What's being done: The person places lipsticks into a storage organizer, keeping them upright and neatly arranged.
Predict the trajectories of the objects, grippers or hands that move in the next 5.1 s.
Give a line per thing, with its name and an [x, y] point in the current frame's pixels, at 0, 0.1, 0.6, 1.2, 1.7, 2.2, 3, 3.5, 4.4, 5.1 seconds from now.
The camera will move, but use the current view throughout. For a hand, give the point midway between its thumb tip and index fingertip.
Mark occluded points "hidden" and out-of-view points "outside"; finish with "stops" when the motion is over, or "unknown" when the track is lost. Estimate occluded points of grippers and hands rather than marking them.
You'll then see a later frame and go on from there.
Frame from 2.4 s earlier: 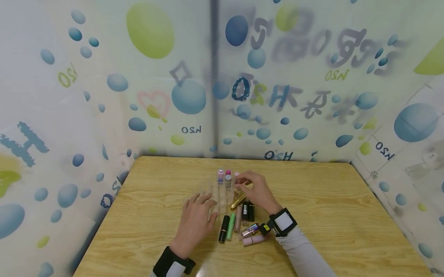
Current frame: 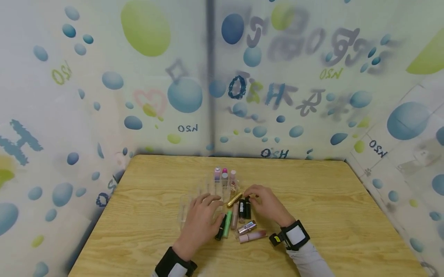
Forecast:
black lipstick with thin gold band: [248, 209] [248, 209] [249, 209] [251, 209] [252, 211] [253, 208] [240, 212] [239, 213] [239, 214] [238, 209]
left hand: [221, 210] [221, 210] [223, 211] [222, 210] [223, 210] [224, 211] [227, 213] stops
right hand: [243, 199] [244, 200] [246, 202] [249, 205] [250, 210] [249, 208] [236, 214] [234, 215] [230, 215] [231, 211]

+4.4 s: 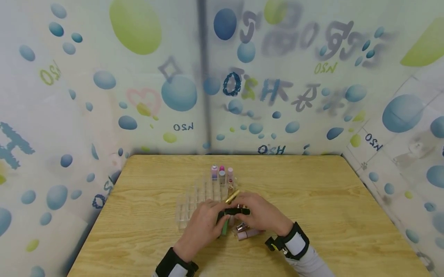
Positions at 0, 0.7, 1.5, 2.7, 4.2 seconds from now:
black lipstick with thin gold band: [237, 212] [236, 206] [233, 205] [228, 190] [215, 167]
left hand: [227, 212] [226, 213] [228, 214] [205, 202] [206, 204]
right hand: [228, 213] [229, 209] [227, 209] [224, 187] [211, 162]

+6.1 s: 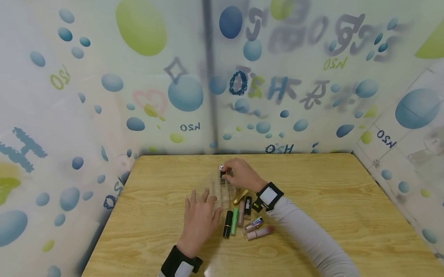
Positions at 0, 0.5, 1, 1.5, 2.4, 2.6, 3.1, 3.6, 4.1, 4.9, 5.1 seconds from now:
left hand: [215, 204] [215, 204] [215, 204] [220, 204] [236, 211] [237, 212] [236, 211] [237, 207] stops
right hand: [218, 174] [220, 173] [227, 173] [234, 181] [247, 203] [247, 205] [252, 206] [244, 208] [241, 207] stops

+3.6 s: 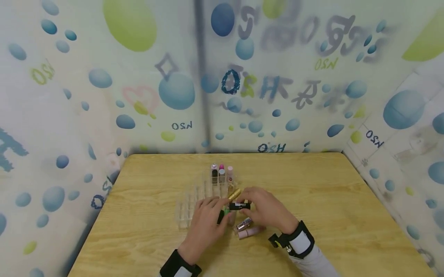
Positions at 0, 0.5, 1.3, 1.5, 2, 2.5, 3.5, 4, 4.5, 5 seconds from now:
black lipstick with white label: [239, 206] [237, 206] [237, 207] [237, 205] [234, 202] [233, 204] [230, 206] [230, 201] [226, 192] [222, 186]
left hand: [227, 207] [227, 205] [227, 206] [228, 207] [229, 209] [229, 209] [215, 203] [202, 203] stops
right hand: [234, 208] [231, 208] [227, 208] [229, 206] [227, 205] [228, 205] [227, 203] [227, 197] [222, 190] [219, 182]

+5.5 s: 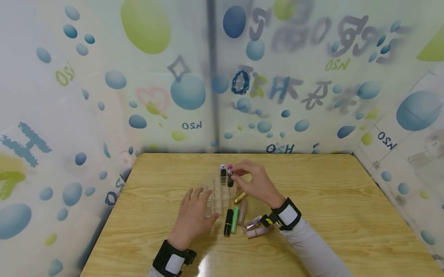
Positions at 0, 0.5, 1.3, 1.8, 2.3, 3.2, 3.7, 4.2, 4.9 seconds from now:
left hand: [211, 203] [211, 203] [211, 203] [211, 203] [211, 202] [211, 203] [212, 202] [223, 203] [232, 210]
right hand: [227, 175] [227, 171] [226, 174] [226, 176] [226, 178] [227, 178] [230, 178] [239, 188] [248, 220]

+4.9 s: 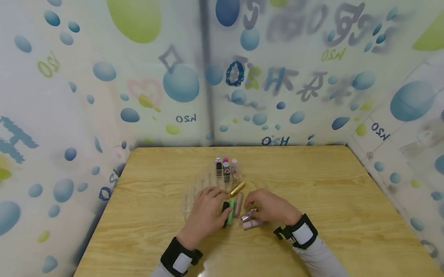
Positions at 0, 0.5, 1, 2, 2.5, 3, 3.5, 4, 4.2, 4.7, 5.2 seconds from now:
shiny silver lipstick: [249, 215] [248, 216] [249, 210] [247, 200] [242, 197] [239, 200] [238, 201] [239, 202] [241, 198] [237, 193] [231, 187]
left hand: [227, 204] [228, 205] [229, 206] [232, 204] [234, 206] [235, 209] [234, 209] [233, 207] [227, 201] [210, 199] [209, 200]
right hand: [244, 213] [243, 217] [244, 213] [238, 202] [237, 201] [234, 205] [233, 203] [235, 201] [236, 198] [234, 193] [227, 184]

